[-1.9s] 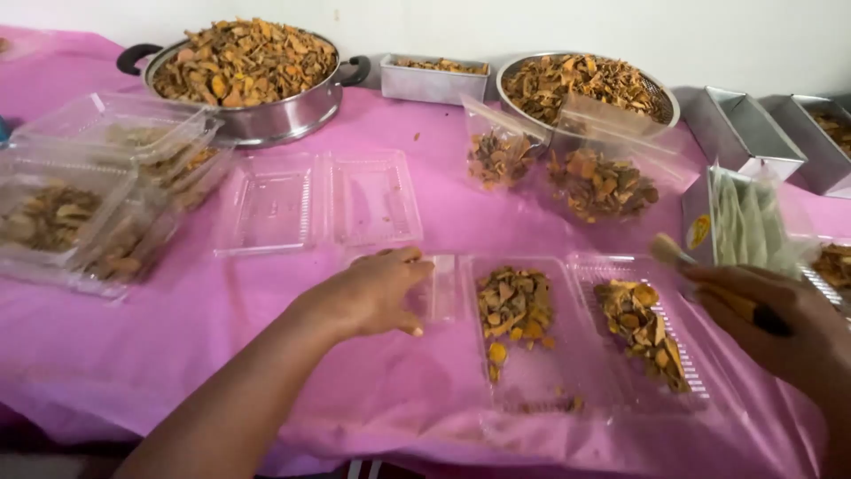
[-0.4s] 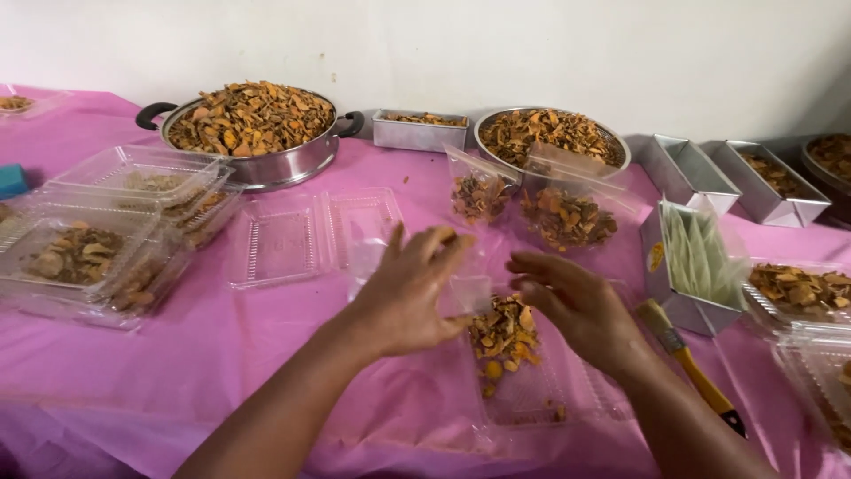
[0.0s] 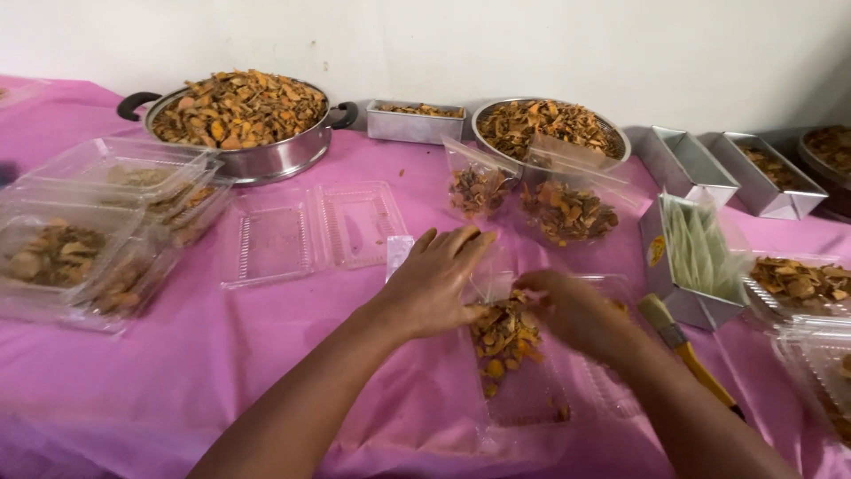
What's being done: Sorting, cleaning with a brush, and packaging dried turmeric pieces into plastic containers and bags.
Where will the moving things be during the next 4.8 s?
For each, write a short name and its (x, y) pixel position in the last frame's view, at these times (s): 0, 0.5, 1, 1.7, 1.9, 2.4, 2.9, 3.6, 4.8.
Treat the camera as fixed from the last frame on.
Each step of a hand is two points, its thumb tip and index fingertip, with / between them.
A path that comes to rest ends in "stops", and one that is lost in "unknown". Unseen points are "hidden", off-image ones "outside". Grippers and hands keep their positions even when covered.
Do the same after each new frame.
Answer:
small clear zip bag: (452, 273) (447, 249) (450, 255) (476, 281) (481, 282) (488, 271) (469, 246) (476, 253) (474, 251)
handful of dried turmeric pieces: (508, 323) (508, 322) (538, 288) (537, 285) (539, 289) (506, 265) hidden hidden hidden
left hand: (481, 319)/(492, 238) (480, 297)/(480, 198) (479, 308)/(484, 208) (495, 329)/(513, 231) (492, 327)/(515, 234) (496, 312)/(486, 199) (517, 280)/(447, 177) (497, 290)/(479, 206) (486, 294)/(482, 213)
right hand: (524, 315)/(514, 288) (511, 337)/(495, 315) (535, 308)/(524, 281) (523, 304)/(525, 270) (522, 305)/(522, 281) (522, 272)/(525, 247) (495, 279)/(486, 279) (543, 247)/(537, 247) (517, 326)/(505, 318)

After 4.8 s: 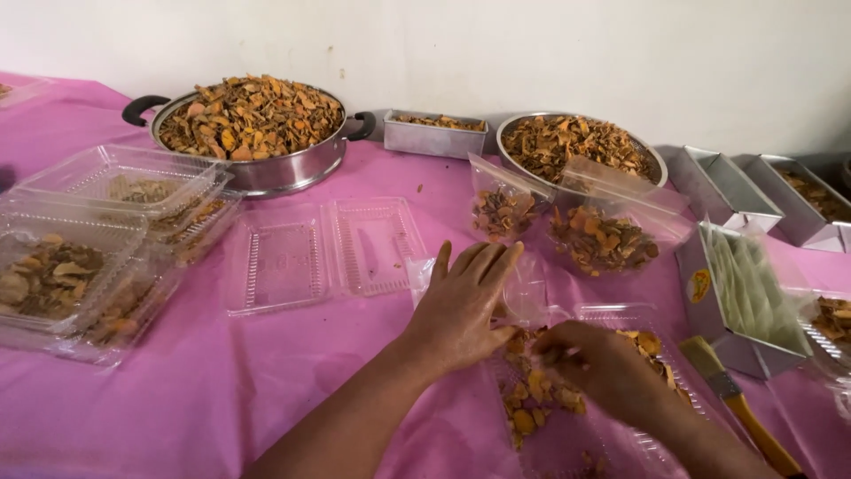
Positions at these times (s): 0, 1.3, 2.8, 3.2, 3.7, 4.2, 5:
small clear zip bag: (505, 286) (461, 223) (470, 234) (478, 245) (494, 263) (505, 271) (509, 279)
left hand: (516, 333)/(517, 245) (492, 250)/(437, 172) (494, 264)/(449, 182) (506, 276)/(443, 180) (514, 307)/(486, 210) (512, 317)/(501, 222) (527, 324)/(503, 231)
right hand: (549, 368)/(535, 358) (529, 312)/(523, 321) (499, 376)/(498, 317) (508, 368)/(486, 329) (546, 393)/(490, 377) (562, 305)/(548, 282) (546, 287)/(515, 238)

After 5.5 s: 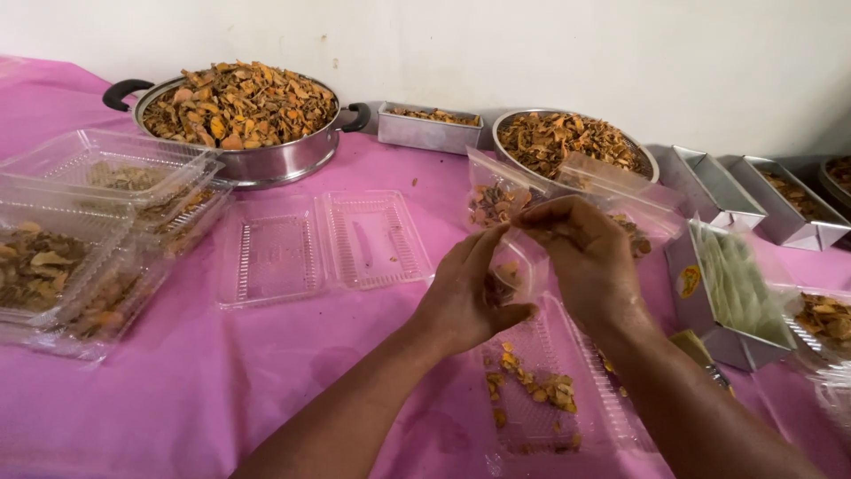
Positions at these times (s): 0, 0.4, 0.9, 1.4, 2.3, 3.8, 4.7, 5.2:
small clear zip bag: (515, 269) (451, 222) (479, 241) (482, 246) (486, 251) (498, 261) (489, 244) (506, 265)
left hand: (531, 315)/(505, 225) (487, 242)/(430, 177) (518, 275)/(458, 188) (524, 285)/(471, 195) (523, 291)/(477, 200) (522, 309)/(489, 213) (519, 287)/(474, 194) (528, 313)/(507, 222)
right hand: (543, 236)/(527, 213) (552, 272)/(540, 263) (544, 327)/(527, 317) (531, 317)/(503, 314) (497, 330)/(501, 325) (515, 243)/(507, 219) (526, 372)/(511, 370) (562, 262)/(555, 239)

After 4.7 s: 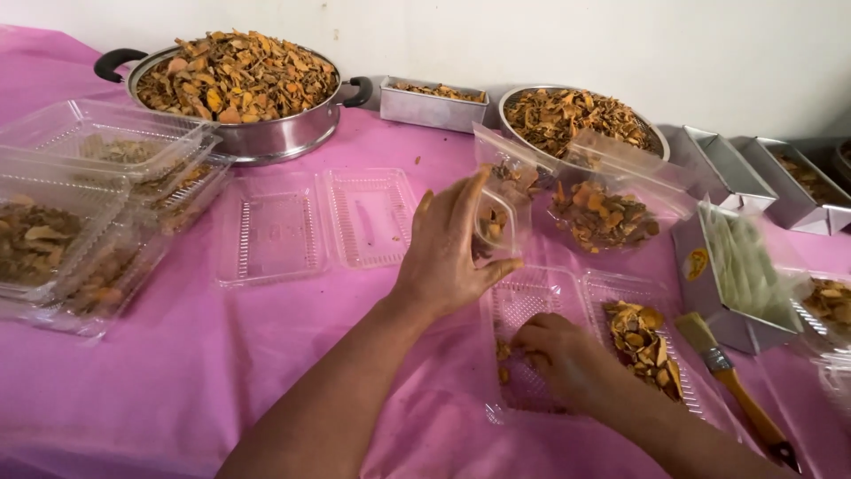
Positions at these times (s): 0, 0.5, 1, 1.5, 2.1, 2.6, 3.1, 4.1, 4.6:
small clear zip bag: (496, 222) (513, 245) (473, 208) (482, 216) (515, 244) (513, 234) (456, 192) (493, 216) (500, 223)
left hand: (525, 267)/(482, 170) (534, 293)/(515, 200) (499, 219)/(457, 160) (517, 242)/(455, 164) (533, 290)/(506, 197) (533, 274)/(506, 191) (480, 203)/(432, 147) (524, 254)/(473, 169) (532, 264)/(484, 175)
right hand: (530, 353)/(514, 350) (572, 241)/(565, 217) (573, 321)/(543, 275) (561, 369)/(525, 366) (595, 236)/(594, 216) (533, 228)/(518, 207) (504, 377)/(487, 312) (503, 366)/(488, 354) (550, 287)/(543, 279)

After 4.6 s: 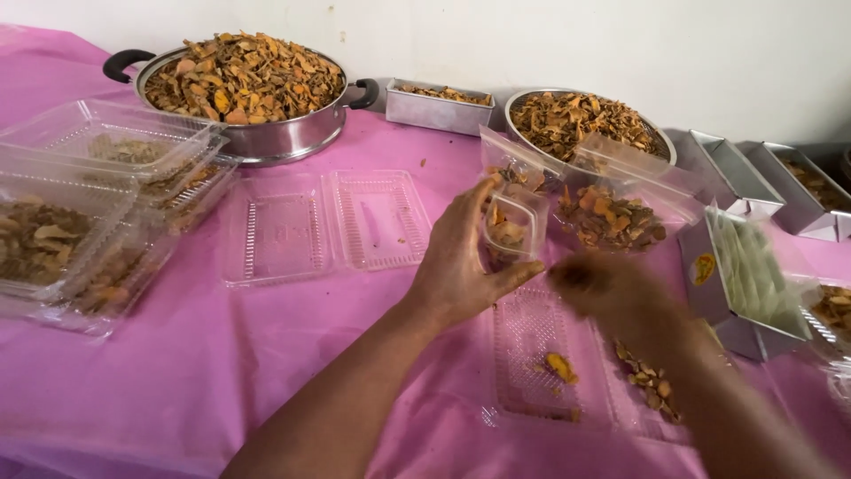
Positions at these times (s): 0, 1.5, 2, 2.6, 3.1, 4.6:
small clear zip bag: (509, 229) (526, 245) (519, 236) (497, 216) (526, 253) (504, 226)
bright orange turmeric slice: (560, 367) (607, 211) (525, 241) (505, 220) (534, 255) (514, 232)
left hand: (541, 270)/(493, 180) (548, 292)/(518, 197) (548, 274)/(505, 186) (525, 256)/(472, 170) (551, 293)/(523, 203) (531, 264)/(484, 178)
right hand: (558, 293)/(551, 285) (607, 217)/(619, 198) (593, 299)/(591, 332) (593, 389)/(564, 393) (554, 235)/(548, 217) (536, 376)/(537, 380)

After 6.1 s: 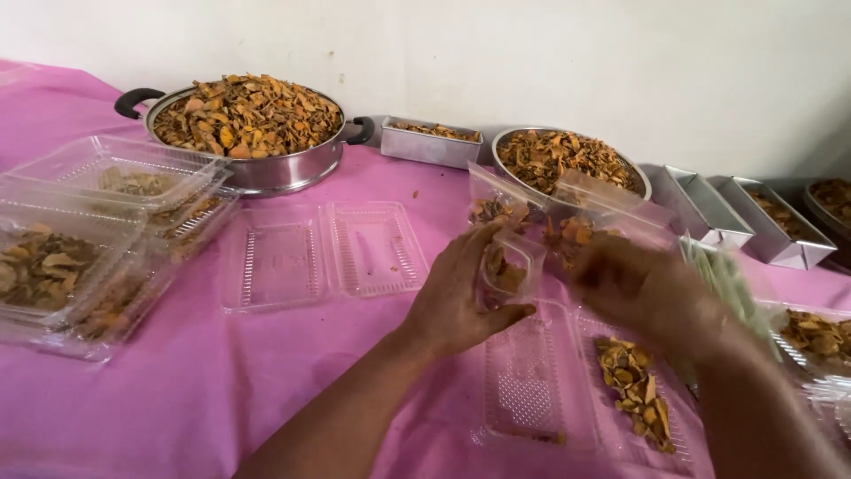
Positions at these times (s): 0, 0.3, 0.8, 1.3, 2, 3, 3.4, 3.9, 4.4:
small clear zip bag: (509, 269) (509, 269) (509, 248) (512, 278) (506, 272) (583, 289) (575, 293) (573, 311) (564, 316)
left hand: (536, 317)/(503, 224) (535, 315)/(503, 223) (502, 266)/(479, 213) (486, 255)/(500, 252) (475, 244)/(488, 242) (543, 256)/(551, 248) (548, 280)/(557, 268) (560, 284)/(561, 282) (550, 282)/(555, 276)
right hand: (578, 299)/(574, 289) (530, 282)/(523, 256) (548, 263)/(554, 262) (545, 289)/(524, 273) (547, 259)/(542, 229) (624, 282)/(636, 214) (605, 280)/(588, 263) (590, 285)/(570, 279) (602, 288)/(565, 272)

